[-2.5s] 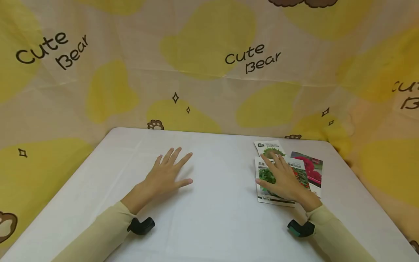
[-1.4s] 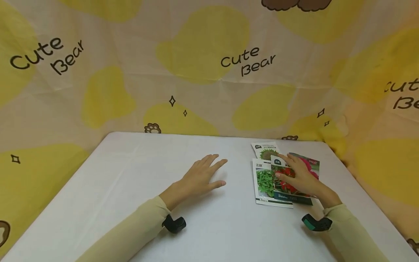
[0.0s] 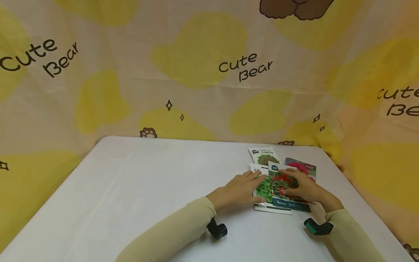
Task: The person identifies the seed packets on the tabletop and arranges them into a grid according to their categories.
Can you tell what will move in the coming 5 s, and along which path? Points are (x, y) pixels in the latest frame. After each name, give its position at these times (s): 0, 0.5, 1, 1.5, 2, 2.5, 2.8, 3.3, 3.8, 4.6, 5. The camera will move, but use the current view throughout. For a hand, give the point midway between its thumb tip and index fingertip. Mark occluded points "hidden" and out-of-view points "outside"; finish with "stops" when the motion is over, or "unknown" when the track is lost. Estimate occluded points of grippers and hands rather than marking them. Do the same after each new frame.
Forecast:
white seed packet with green mint leaves: (268, 189) (267, 190) (265, 190) (257, 193) (247, 194) (226, 197) (215, 200) (204, 201) (190, 204) (179, 207) (175, 207)
left hand: (265, 188) (266, 193) (262, 194) (254, 198) (244, 199) (224, 202) (214, 205) (201, 206) (187, 208) (177, 212) (175, 210)

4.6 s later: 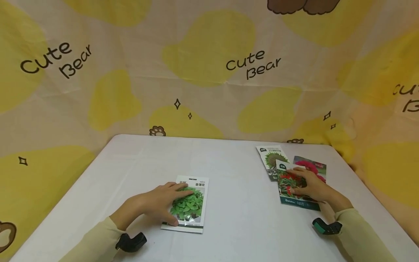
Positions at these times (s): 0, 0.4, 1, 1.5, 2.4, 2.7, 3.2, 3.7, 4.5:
white seed packet with green mint leaves: (187, 204) (183, 203) (172, 205) (160, 210) (148, 210) stops
left hand: (184, 208) (183, 207) (172, 209) (161, 213) (149, 215) stops

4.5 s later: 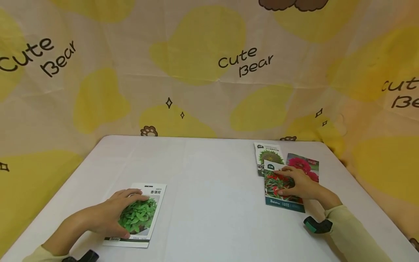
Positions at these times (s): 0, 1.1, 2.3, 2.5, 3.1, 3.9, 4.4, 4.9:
teal seed packet with red flowers: (283, 186) (273, 192) (261, 198) (259, 198) (251, 202) (239, 206) (231, 208) (220, 212)
right hand: (273, 184) (264, 190) (252, 195) (251, 196) (242, 201) (230, 205) (221, 207) (211, 211)

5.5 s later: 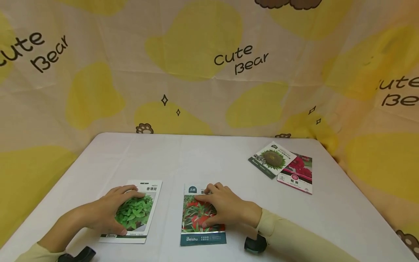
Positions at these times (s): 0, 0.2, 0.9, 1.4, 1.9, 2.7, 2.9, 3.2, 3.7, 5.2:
teal seed packet with red flowers: (203, 213) (198, 213) (190, 213) stops
right hand: (194, 212) (190, 213) (182, 212) (181, 211) (180, 210) (180, 209) (180, 209) (180, 207) (193, 196) (254, 163)

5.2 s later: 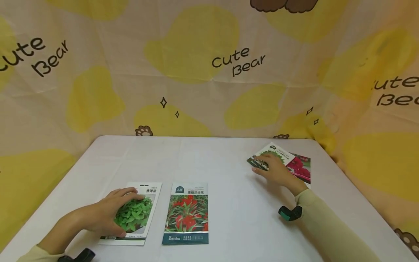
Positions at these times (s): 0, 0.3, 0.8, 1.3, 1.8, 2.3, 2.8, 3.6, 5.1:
white seed packet with a sunflower: (270, 160) (270, 160) (270, 160) (269, 160) (263, 159) (256, 158) (246, 158) (231, 158) (206, 159)
right hand: (252, 164) (259, 161) (265, 160) (264, 161) (258, 161) (251, 161) (242, 161) (229, 161) (204, 162)

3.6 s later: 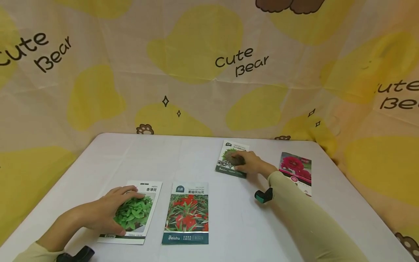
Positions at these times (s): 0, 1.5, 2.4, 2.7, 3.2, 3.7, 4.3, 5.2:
white seed packet with a sunflower: (233, 159) (207, 158) (191, 158) (187, 158) (181, 157) (174, 158) (165, 158) (156, 156)
right hand: (230, 162) (205, 162) (189, 162) (185, 162) (179, 162) (172, 161) (162, 161) (154, 160)

